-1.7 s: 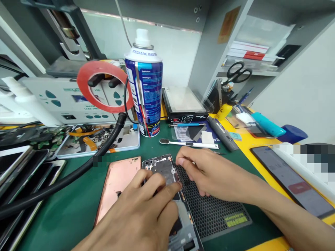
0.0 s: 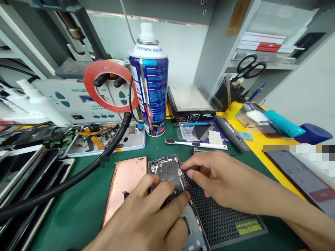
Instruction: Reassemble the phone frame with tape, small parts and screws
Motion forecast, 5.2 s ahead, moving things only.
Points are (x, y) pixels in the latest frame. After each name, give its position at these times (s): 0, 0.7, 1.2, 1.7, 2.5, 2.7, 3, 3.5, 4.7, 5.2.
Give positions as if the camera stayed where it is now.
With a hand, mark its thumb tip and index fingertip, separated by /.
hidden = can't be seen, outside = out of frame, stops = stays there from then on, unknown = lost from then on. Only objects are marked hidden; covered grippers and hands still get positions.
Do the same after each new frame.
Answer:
left hand: (182, 223)/(176, 234) (178, 223)/(178, 230) (178, 221)/(177, 225) (180, 226)/(178, 224) (179, 223)/(175, 231) (177, 222)/(176, 233) (178, 223)/(176, 234) (184, 223)/(180, 230) (182, 224)/(180, 226) (181, 220)/(180, 226)
right hand: (190, 171)/(186, 176) (191, 175)/(189, 188) (187, 174)/(185, 181) (184, 177)/(185, 181) (191, 185)/(191, 184) (191, 185)/(191, 186) (192, 188)/(190, 187) (190, 186)/(189, 185) (186, 181)/(186, 181) (186, 180)/(185, 181)

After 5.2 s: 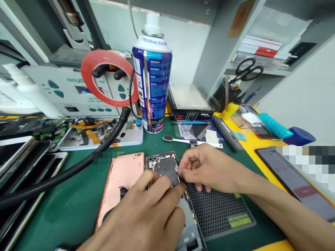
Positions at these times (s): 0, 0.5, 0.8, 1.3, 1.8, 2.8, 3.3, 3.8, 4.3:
phone mid-frame: (174, 201) (174, 201) (174, 201) (174, 201) (174, 201) (174, 201) (177, 208) (161, 207) (131, 180)
left hand: (179, 213)/(176, 220) (178, 217)/(175, 219) (179, 219)/(176, 220) (167, 213)/(167, 234) outside outside outside unknown
right hand: (183, 176)/(182, 177) (178, 164)/(185, 166) (177, 170)/(185, 172) (176, 167)/(188, 172) (182, 173)/(184, 175) (173, 161)/(172, 155) (174, 150)/(170, 142) unknown

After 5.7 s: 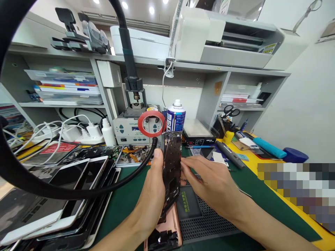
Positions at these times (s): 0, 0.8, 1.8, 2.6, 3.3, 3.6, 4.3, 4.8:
phone mid-frame: (172, 172) (172, 172) (172, 174) (170, 167) (162, 163) (160, 164) (162, 164) (159, 163)
left hand: (158, 153)/(178, 147) (158, 150)/(182, 157) (160, 144)/(194, 169) (155, 142)/(186, 155) (145, 143)/(171, 161) (145, 144)/(168, 160) (147, 146)/(172, 161) (145, 144)/(168, 160)
right hand: (186, 167)/(180, 164) (190, 162)/(185, 166) (187, 155)/(186, 154) (188, 163)/(185, 161) (167, 205)/(159, 202) (165, 204)/(158, 204) (168, 196)/(162, 203) (166, 202)/(160, 204)

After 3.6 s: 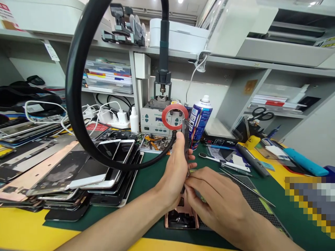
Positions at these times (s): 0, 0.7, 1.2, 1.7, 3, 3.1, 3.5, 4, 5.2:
left hand: (177, 132)/(193, 151) (177, 135)/(196, 153) (176, 133)/(192, 152) (176, 135)/(193, 151) (176, 134)/(190, 151) (176, 134)/(191, 151) (177, 133)/(192, 153) (177, 133)/(194, 152) (177, 126)/(210, 140)
right hand: (191, 188)/(185, 187) (192, 182)/(187, 187) (191, 187)/(185, 188) (191, 184)/(185, 185) (191, 181)/(186, 187) (192, 181)/(187, 188) (191, 179)/(188, 185) (192, 180)/(188, 186) (221, 157)/(228, 167)

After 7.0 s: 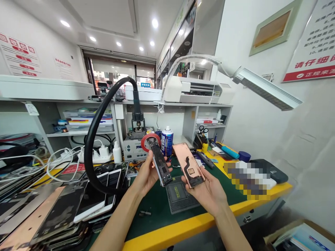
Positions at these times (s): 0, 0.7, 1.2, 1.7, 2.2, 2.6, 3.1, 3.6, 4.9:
phone mid-frame: (160, 164) (162, 165) (162, 164) (161, 163) (162, 163) (163, 164) (163, 166) (164, 164) (170, 164)
copper-backed phone screen panel: (188, 165) (169, 162) (164, 162) (159, 163) (160, 163) (161, 164) (162, 166) (164, 163) hidden
left hand: (154, 152)/(163, 155) (157, 153)/(165, 154) (158, 154)/(163, 159) (156, 154)/(160, 161) (156, 154)/(162, 157) (158, 155)/(163, 158) (160, 156)/(163, 159) (161, 155)/(162, 161) (169, 164)/(169, 161)
right hand: (199, 166)/(188, 164) (174, 176)/(174, 159) (171, 174)/(169, 161) (168, 172)/(166, 163) (167, 173)/(166, 160) (168, 174)/(164, 161) (169, 175)/(164, 162) (168, 181)/(164, 160) (176, 167)/(173, 168)

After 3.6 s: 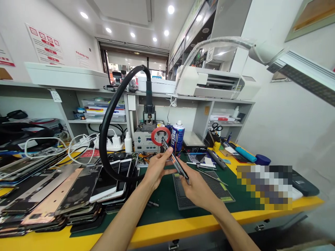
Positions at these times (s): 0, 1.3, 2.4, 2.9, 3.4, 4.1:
phone mid-frame: (175, 159) (181, 160) stops
left hand: (172, 150)/(173, 156) (180, 160)/(180, 157) (174, 155)/(172, 161) (174, 154)/(174, 159) (174, 154)/(174, 159) (179, 160)/(175, 164)
right hand: (179, 177)/(175, 155) (188, 163)/(184, 164) (187, 164)/(184, 166) (187, 163)/(183, 163) (187, 164)/(183, 165) (188, 166)/(185, 161)

